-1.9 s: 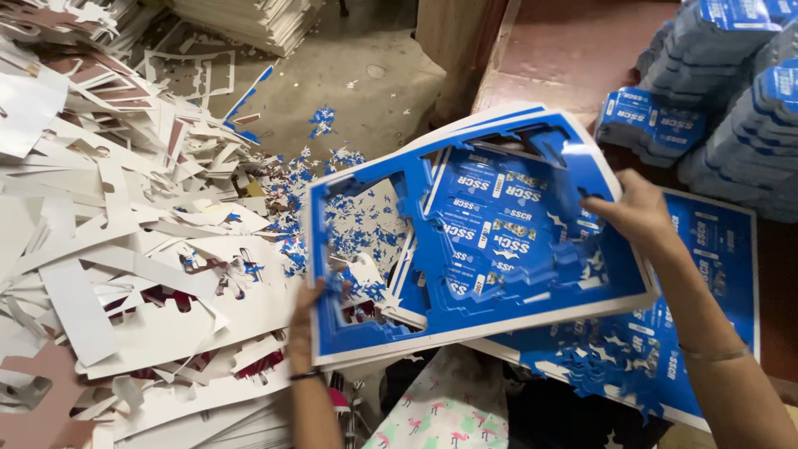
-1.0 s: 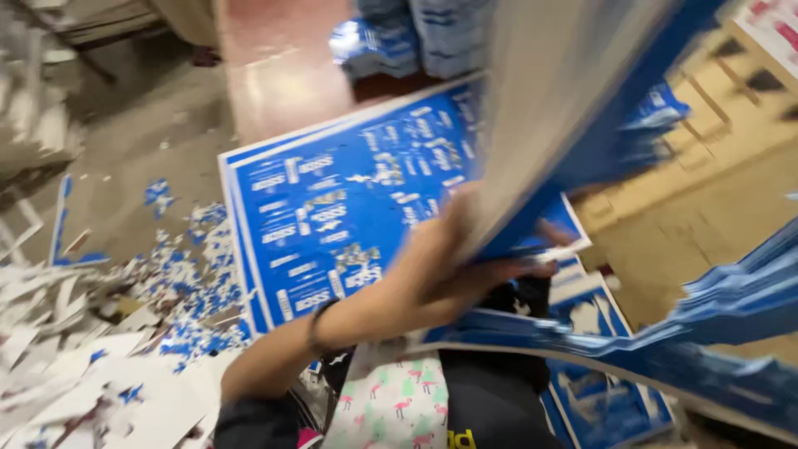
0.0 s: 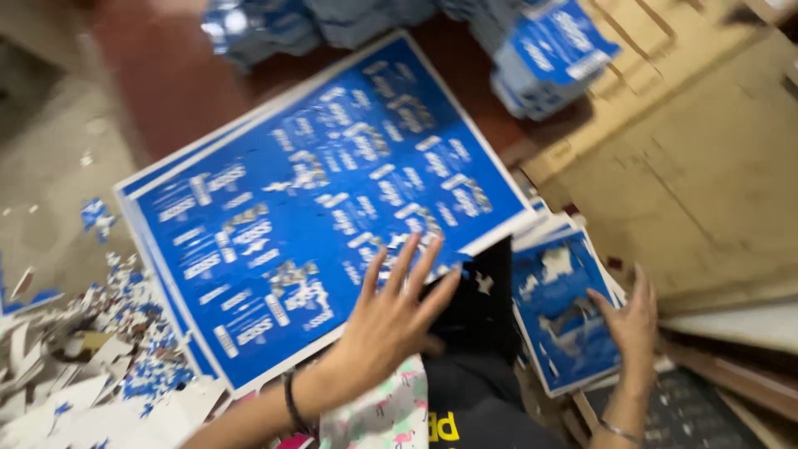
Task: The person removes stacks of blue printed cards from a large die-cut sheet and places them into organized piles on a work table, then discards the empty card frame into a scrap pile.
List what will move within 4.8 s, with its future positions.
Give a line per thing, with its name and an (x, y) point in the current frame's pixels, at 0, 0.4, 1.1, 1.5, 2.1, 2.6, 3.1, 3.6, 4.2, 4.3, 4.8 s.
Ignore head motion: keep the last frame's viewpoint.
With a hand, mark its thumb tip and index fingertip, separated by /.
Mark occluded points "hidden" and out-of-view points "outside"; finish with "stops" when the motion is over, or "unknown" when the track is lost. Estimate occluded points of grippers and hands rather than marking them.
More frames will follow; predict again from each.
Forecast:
stack of large blue printed sheets: (324, 212) (324, 212) (323, 212) (323, 221) (247, 220) (236, 192) (326, 238) (315, 226) (287, 210) (289, 208) (266, 206)
left hand: (436, 348)/(455, 265) (329, 354)/(315, 304) (205, 302)/(208, 295) (175, 265)/(195, 261) (113, 363)/(68, 357) (132, 315)/(103, 306) (218, 304)/(215, 294) (225, 297)/(222, 288) (156, 220)/(176, 198) (163, 221)/(180, 198) (189, 226)/(198, 204)
right hand: (588, 292)/(638, 263) (516, 240)/(500, 193) (492, 164)/(516, 133) (482, 147)/(491, 145) (508, 113)/(506, 85) (472, 97)/(468, 71) (498, 143)/(504, 128) (205, 151)/(208, 141) (184, 150)/(192, 149) (182, 153)/(195, 156) (175, 166)/(196, 176)

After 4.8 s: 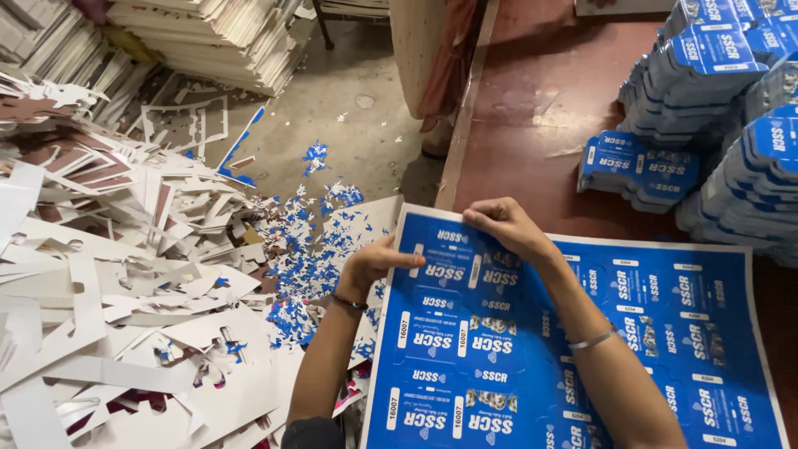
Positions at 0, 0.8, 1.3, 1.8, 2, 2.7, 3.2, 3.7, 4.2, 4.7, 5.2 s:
stack of large blue printed sheets: (564, 355) (578, 365) (589, 360) (605, 371) (627, 385) (596, 383) outside outside (613, 388) (607, 368) (589, 381)
small stack of blue SSCR cards: hidden (463, 266) (463, 266) (467, 271) (466, 278) (463, 275) (477, 275) (500, 245) (571, 264) (497, 266) (489, 268)
left hand: (424, 257)/(435, 241) (404, 211)/(421, 222) (443, 229)/(426, 216) (457, 248)/(449, 235) (418, 236)/(421, 230) (411, 229)/(381, 228) (475, 337)/(456, 237) (514, 290)/(497, 213) (571, 267)/(588, 217) (474, 268)/(501, 249) (432, 239)/(467, 224)
right hand: (464, 216)/(465, 230) (447, 220)/(451, 232) (448, 208)/(452, 217) (442, 214)/(451, 225) (434, 217)/(440, 218) (474, 202)/(479, 231) (483, 202)/(485, 232) (512, 196)/(516, 195) (511, 219)/(520, 212) (489, 215)/(496, 220) (499, 210)/(498, 212)

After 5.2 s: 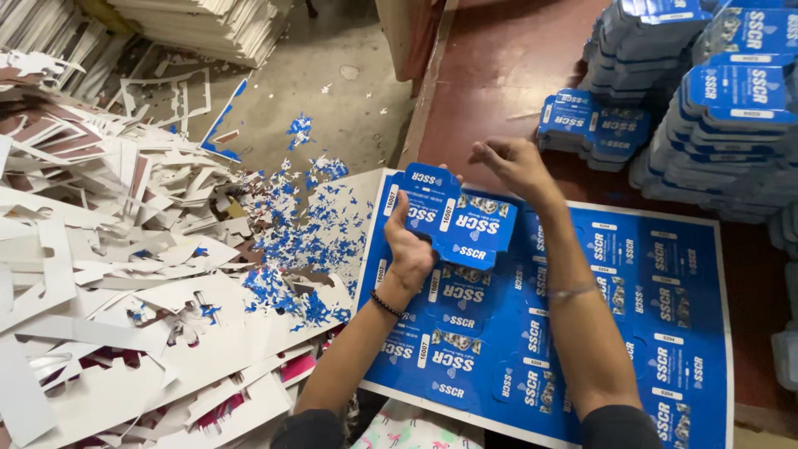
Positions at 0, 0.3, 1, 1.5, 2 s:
small stack of blue SSCR cards: (456, 217) (451, 213) (446, 128) (452, 178) (451, 172)
left hand: (400, 189)/(436, 175) (403, 189)/(423, 185) (451, 181)/(446, 168) (410, 197)/(408, 173) (406, 200)/(413, 175)
right hand: (467, 161)/(469, 166) (471, 236)/(476, 205) (466, 166)/(459, 142) (485, 181)/(480, 167) (465, 170)/(465, 139)

